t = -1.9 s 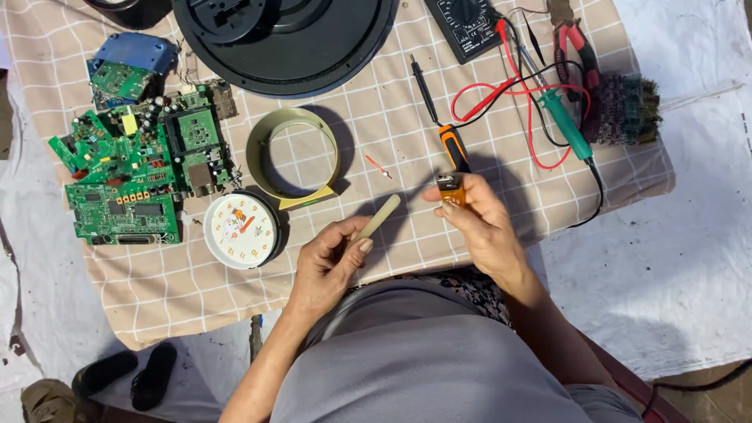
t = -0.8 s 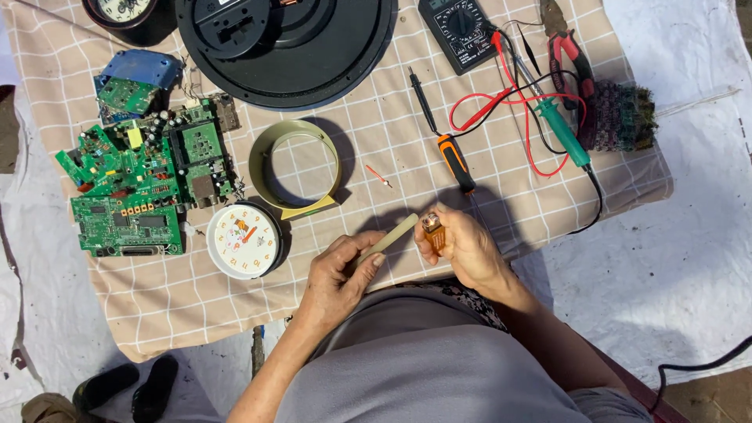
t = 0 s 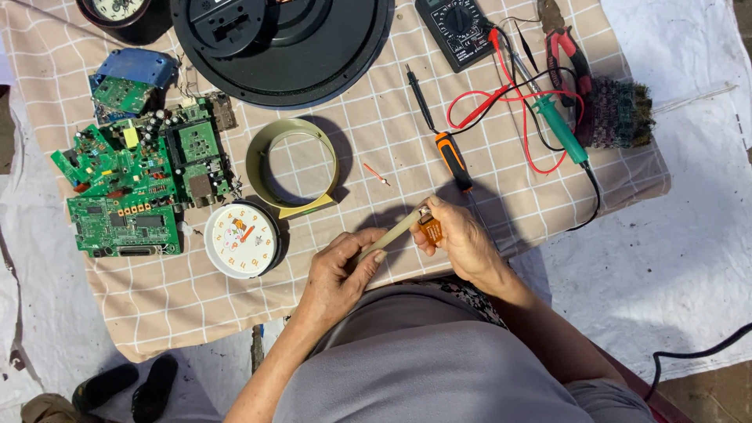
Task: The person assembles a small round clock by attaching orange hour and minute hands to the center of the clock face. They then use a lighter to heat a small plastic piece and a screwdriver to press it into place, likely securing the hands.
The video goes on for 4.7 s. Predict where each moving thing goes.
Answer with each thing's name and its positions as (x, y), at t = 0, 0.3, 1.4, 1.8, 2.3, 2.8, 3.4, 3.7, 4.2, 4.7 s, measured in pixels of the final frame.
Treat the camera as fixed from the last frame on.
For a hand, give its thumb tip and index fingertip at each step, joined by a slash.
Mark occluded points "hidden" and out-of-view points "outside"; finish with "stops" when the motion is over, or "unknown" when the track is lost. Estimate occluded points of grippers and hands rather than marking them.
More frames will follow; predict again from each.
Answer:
orange lighter: (430, 228) (430, 227) (513, 153) stops
orange and black screwdriver: (464, 187) (464, 187) (460, 184) (527, 174) (515, 183) (510, 180) (503, 183) (498, 185) (494, 188) (491, 188)
left hand: (384, 249)/(387, 233) (383, 249)/(386, 232) (373, 247)/(375, 233) (371, 244)/(375, 234) (372, 248)/(376, 237) (369, 246)/(373, 235) (371, 250)/(375, 239) stops
right hand: (430, 197)/(412, 226) (430, 199)/(412, 228) (460, 195)/(478, 190) (492, 190)/(490, 190) (492, 192)/(487, 191) (490, 189)/(484, 190) (484, 189)/(476, 193) (480, 189)/(472, 195) stops

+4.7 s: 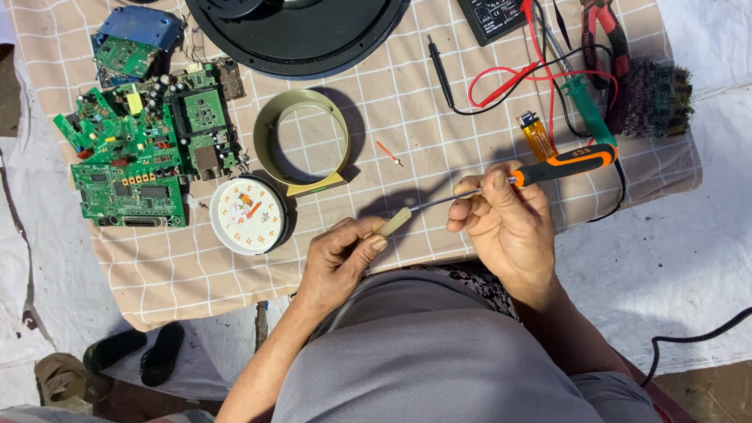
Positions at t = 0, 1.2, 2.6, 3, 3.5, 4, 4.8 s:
translucent hot glue stick: (389, 227) (398, 224) (397, 224) (388, 220) (406, 229) (401, 231) (401, 237)
orange and black screwdriver: (525, 176) (575, 186) (569, 196) (572, 195) (574, 200) (575, 212) (560, 210)
left hand: (386, 238)/(389, 225) (387, 237)/(396, 228) (372, 233)/(387, 226) (378, 233)/(386, 218) (405, 239)/(414, 220) (408, 240)/(406, 216) (412, 246)/(408, 224)
right hand: (495, 175)/(488, 183) (541, 184)/(532, 185) (530, 192)/(524, 193) (536, 194)/(526, 195) (539, 199)/(529, 201) (533, 212)/(527, 208) (526, 211)/(515, 212)

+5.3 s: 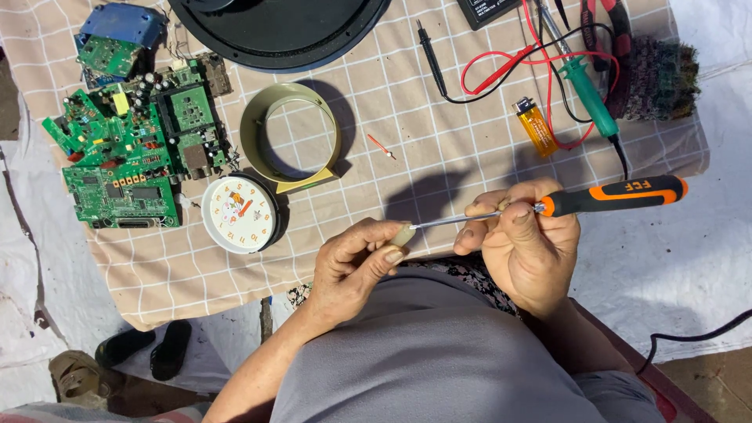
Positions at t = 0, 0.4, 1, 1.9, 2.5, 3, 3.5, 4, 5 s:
translucent hot glue stick: (398, 240) (398, 245) (410, 261) (383, 218) (379, 211) (377, 209) (393, 208) (400, 216) (400, 217)
orange lighter: (536, 127) (536, 127) (536, 127) (536, 127) (532, 118) (503, 146) (459, 189) (441, 223) (441, 218)
orange and black screwdriver: (556, 204) (554, 208) (555, 204) (477, 160) (463, 175) stops
left hand: (399, 251)/(403, 232) (396, 251)/(409, 237) (417, 274)/(422, 247) (383, 230)/(389, 214) (377, 222)/(379, 203) (380, 218)/(380, 198) (398, 214)/(397, 194) (408, 220)/(409, 202) (410, 219)/(410, 201)
right hand: (520, 209)/(512, 206) (516, 215)/(507, 212) (526, 210)/(518, 202) (470, 187)/(474, 196) (525, 134)/(537, 120) (497, 158)/(504, 139) (456, 201)/(441, 197) (440, 195)/(425, 225) (438, 187)/(423, 218)

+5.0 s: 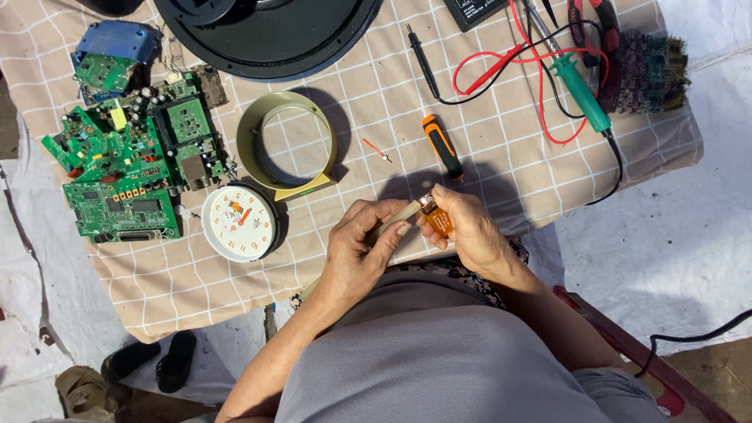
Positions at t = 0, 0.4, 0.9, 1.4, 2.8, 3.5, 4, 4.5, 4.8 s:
translucent hot glue stick: (396, 219) (395, 219) (394, 219) (381, 220) (376, 221) (375, 219) (374, 220) (376, 221) (369, 213)
orange lighter: (436, 217) (436, 218) (435, 217) (526, 126) (550, 121) stops
orange and black screwdriver: (457, 175) (457, 175) (457, 175) (457, 175) (533, 199) (529, 196) (528, 203) (529, 209) (535, 202)
left hand: (405, 220)/(405, 203) (404, 221)/(404, 203) (404, 220)/(404, 202) (387, 225)/(387, 207) (385, 224)/(383, 206) (386, 221)/(383, 202) (386, 221)/(382, 200) (387, 221)/(382, 200) (379, 216)/(375, 197)
right hand: (433, 187)/(419, 219) (433, 187)/(421, 218) (434, 188)/(421, 219) (513, 138)/(526, 122) (492, 198)/(488, 195) (488, 195)/(486, 192) (486, 199)/(483, 196) (485, 206)/(481, 203) (490, 204)/(484, 200)

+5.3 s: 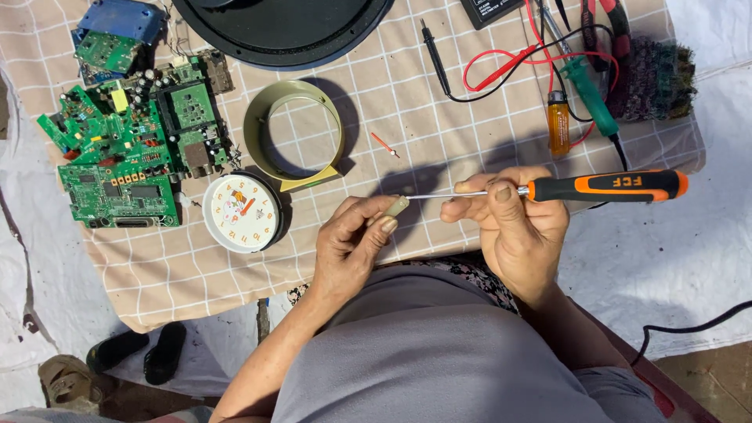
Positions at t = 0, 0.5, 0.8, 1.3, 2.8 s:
translucent hot glue stick: (392, 210) (393, 200) (388, 197) (503, 179) (489, 166)
orange and black screwdriver: (548, 189) (532, 189) (572, 174) outside (490, 195)
left hand: (392, 218)/(393, 199) (388, 208)/(393, 190) (387, 175)/(389, 157) (497, 111)/(492, 107) (203, 226)/(198, 220)
right hand: (504, 188)/(500, 185) (502, 193)/(491, 197) (552, 175)/(534, 184) (748, 218)/(731, 211) (449, 200)/(451, 188)

